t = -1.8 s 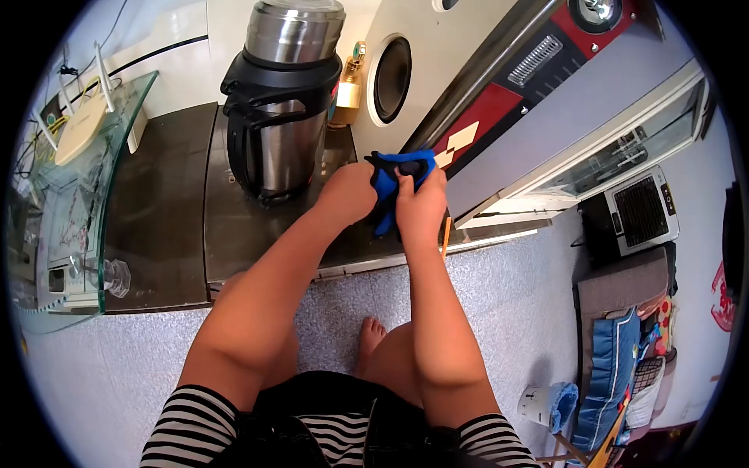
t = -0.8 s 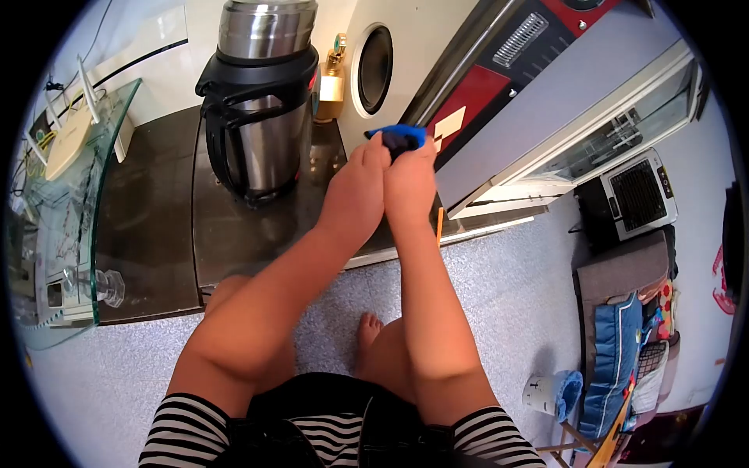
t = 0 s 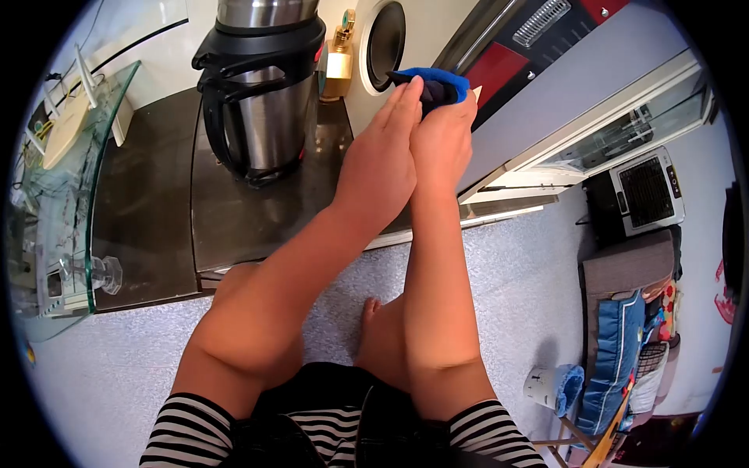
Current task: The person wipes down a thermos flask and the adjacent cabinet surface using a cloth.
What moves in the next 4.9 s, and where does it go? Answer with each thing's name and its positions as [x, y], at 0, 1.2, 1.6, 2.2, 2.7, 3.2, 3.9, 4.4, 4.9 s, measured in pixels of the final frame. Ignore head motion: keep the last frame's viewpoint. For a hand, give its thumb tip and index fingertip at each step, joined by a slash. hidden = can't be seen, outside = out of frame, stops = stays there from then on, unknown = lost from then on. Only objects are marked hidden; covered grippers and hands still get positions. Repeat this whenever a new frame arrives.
blue cleaning cloth: [435, 89] [419, 110] [381, 200] [418, 119] [383, 202] [410, 126] [420, 124] [391, 153] [414, 128]
left hand: [411, 132]/[409, 84] [395, 144]/[395, 103] [380, 190]/[374, 177] [399, 145]/[396, 102] [385, 192]/[372, 179] [393, 150]/[387, 111] [401, 156]/[397, 103] [385, 169]/[373, 141] [395, 159]/[390, 114]
right hand: [407, 96]/[459, 89] [395, 119]/[430, 111] [373, 189]/[399, 173] [399, 129]/[423, 124] [384, 179]/[400, 172] [402, 129]/[418, 129] [407, 139]/[432, 119] [392, 153]/[404, 154] [409, 141]/[423, 129]

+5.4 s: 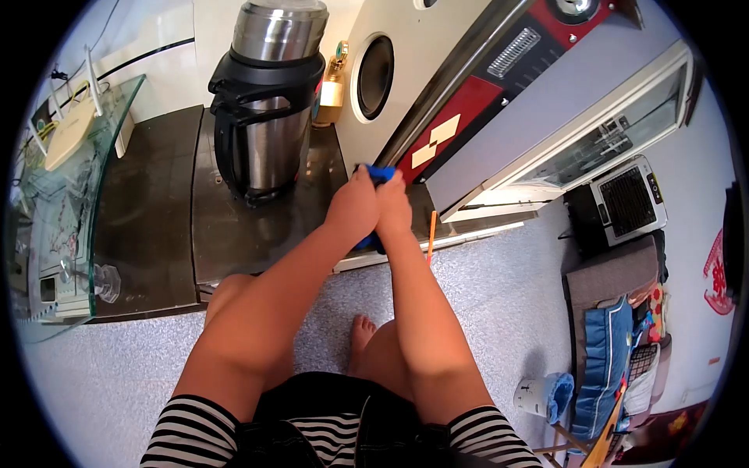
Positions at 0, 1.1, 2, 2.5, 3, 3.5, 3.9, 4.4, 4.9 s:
blue cleaning cloth: [378, 179] [375, 213] [407, 134] [411, 126] [375, 187] [415, 123] [376, 181] [411, 124] [384, 165]
left hand: [373, 188]/[362, 157] [366, 194]/[356, 172] [370, 112]/[366, 95] [397, 147]/[397, 112] [369, 188]/[360, 171] [396, 146]/[400, 104] [362, 196]/[361, 158] [394, 151]/[399, 109] [368, 186]/[364, 152]
right hand: [379, 178]/[390, 177] [371, 195]/[393, 176] [441, 144]/[455, 138] [410, 129]/[431, 119] [384, 180]/[399, 172] [405, 129]/[433, 119] [371, 182]/[395, 173] [403, 132]/[439, 126] [372, 175]/[399, 166]

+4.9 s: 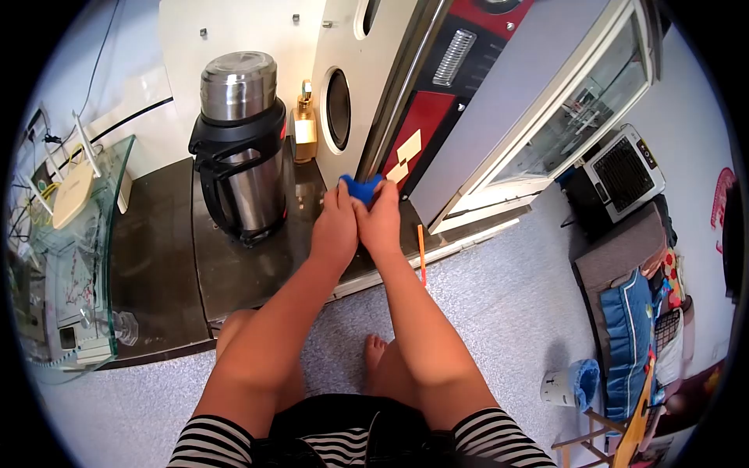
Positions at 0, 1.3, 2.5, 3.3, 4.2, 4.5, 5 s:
blue cleaning cloth: [362, 191] [349, 217] [356, 229] [357, 227] [352, 226] [348, 225] [321, 221]
orange fly swatter: [423, 257] [423, 257] hidden [564, 467] outside [641, 461] [545, 327]
left hand: [350, 213]/[340, 182] [349, 228]/[336, 212] [335, 235]/[323, 212] [341, 233]/[333, 216] [339, 231]/[330, 213] [336, 225]/[326, 211] [315, 216]/[308, 213]
right hand: [352, 202]/[376, 188] [347, 220]/[363, 214] [428, 400]/[429, 397] outside outside [605, 452]/[612, 451] [527, 363]/[527, 359]

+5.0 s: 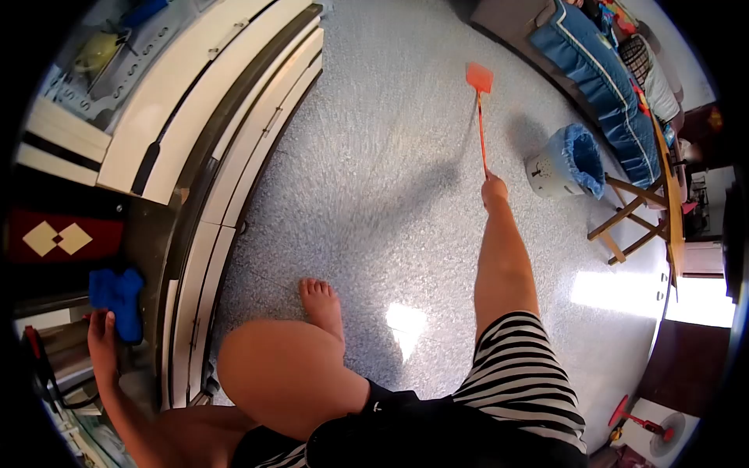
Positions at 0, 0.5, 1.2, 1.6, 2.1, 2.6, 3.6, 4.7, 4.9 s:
blue cleaning cloth: [118, 301] [117, 294] [81, 349] [35, 344] [48, 305] [36, 326] [39, 319] [38, 317] [48, 297]
orange fly swatter: [481, 117] [501, 152] [395, 191] stops
left hand: [108, 312]/[108, 309] [109, 301]/[102, 297] [69, 356]/[66, 332] unknown
right hand: [488, 176]/[486, 169] [474, 264]/[483, 248] [161, 295]/[154, 265] unknown

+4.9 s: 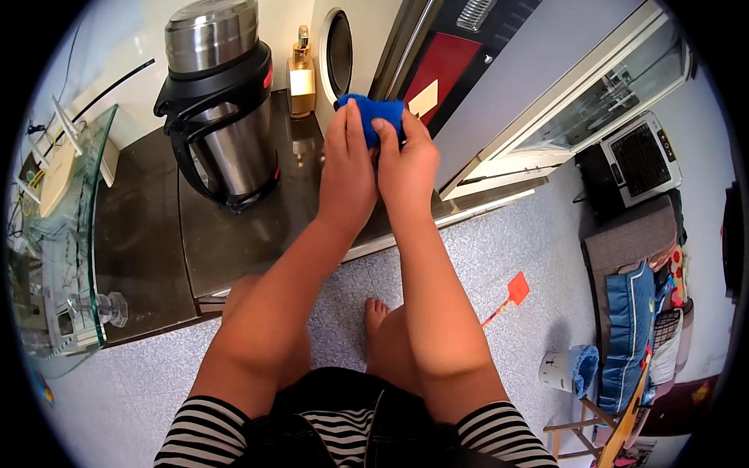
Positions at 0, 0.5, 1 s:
blue cleaning cloth: [374, 118] [358, 169] [376, 114]
left hand: [372, 147]/[354, 104] [354, 182]/[334, 152] [369, 143]/[353, 95]
right hand: [380, 123]/[392, 113] [359, 170]/[373, 161] [380, 121]/[402, 105]

